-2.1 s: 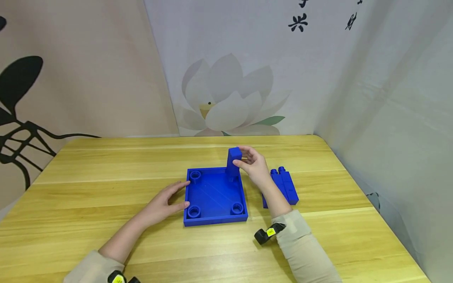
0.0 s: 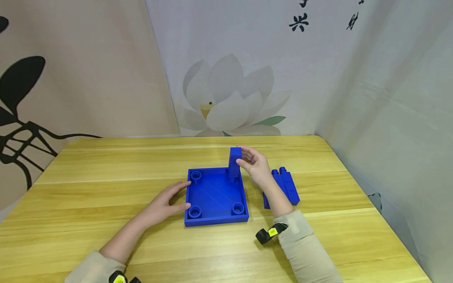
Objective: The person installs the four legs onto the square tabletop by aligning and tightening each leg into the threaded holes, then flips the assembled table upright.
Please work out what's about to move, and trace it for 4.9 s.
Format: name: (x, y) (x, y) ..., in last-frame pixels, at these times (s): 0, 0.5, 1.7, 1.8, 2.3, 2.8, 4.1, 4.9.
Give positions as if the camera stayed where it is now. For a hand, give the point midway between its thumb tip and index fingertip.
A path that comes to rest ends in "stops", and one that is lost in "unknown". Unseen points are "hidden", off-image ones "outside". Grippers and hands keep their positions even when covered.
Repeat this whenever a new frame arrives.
right hand: (233, 154) (232, 153) (236, 156) (237, 156) (238, 165) (237, 184) (238, 205) (239, 200)

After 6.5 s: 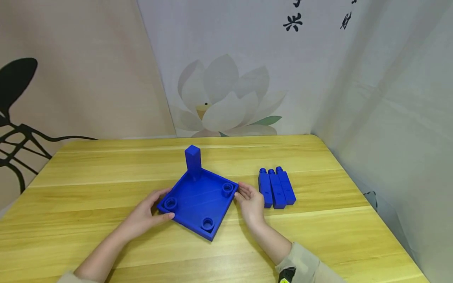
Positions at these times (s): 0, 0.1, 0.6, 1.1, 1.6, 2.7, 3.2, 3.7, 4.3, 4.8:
blue table leg: (193, 161) (192, 162) (187, 163) (186, 169) stops
left hand: (170, 201) (169, 202) (169, 206) (175, 212) (178, 213) (178, 212) (178, 211) (178, 206) stops
right hand: (232, 188) (232, 187) (226, 189) (228, 186) (227, 180) (228, 179) (243, 177) (268, 180) (285, 185) (285, 189)

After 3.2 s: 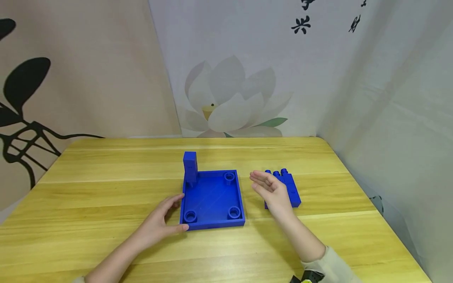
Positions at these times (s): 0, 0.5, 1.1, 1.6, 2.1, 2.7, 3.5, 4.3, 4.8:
blue table leg: (292, 188) (292, 188) (292, 188) (291, 188) (291, 187) (291, 186) (290, 186) (297, 185) (302, 180)
right hand: (248, 178) (274, 181) (291, 188) (290, 191) (290, 191) (290, 192) (291, 194) (299, 189) (305, 183)

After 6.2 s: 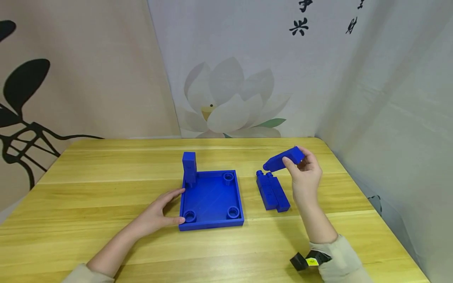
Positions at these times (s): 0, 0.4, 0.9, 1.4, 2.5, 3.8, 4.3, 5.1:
blue table leg: (284, 159) (274, 156) (258, 154) (247, 154) (233, 158) (231, 162) stops
right hand: (285, 152) (272, 146) (255, 144) (245, 143) (229, 144) (226, 151) (225, 151) (222, 154)

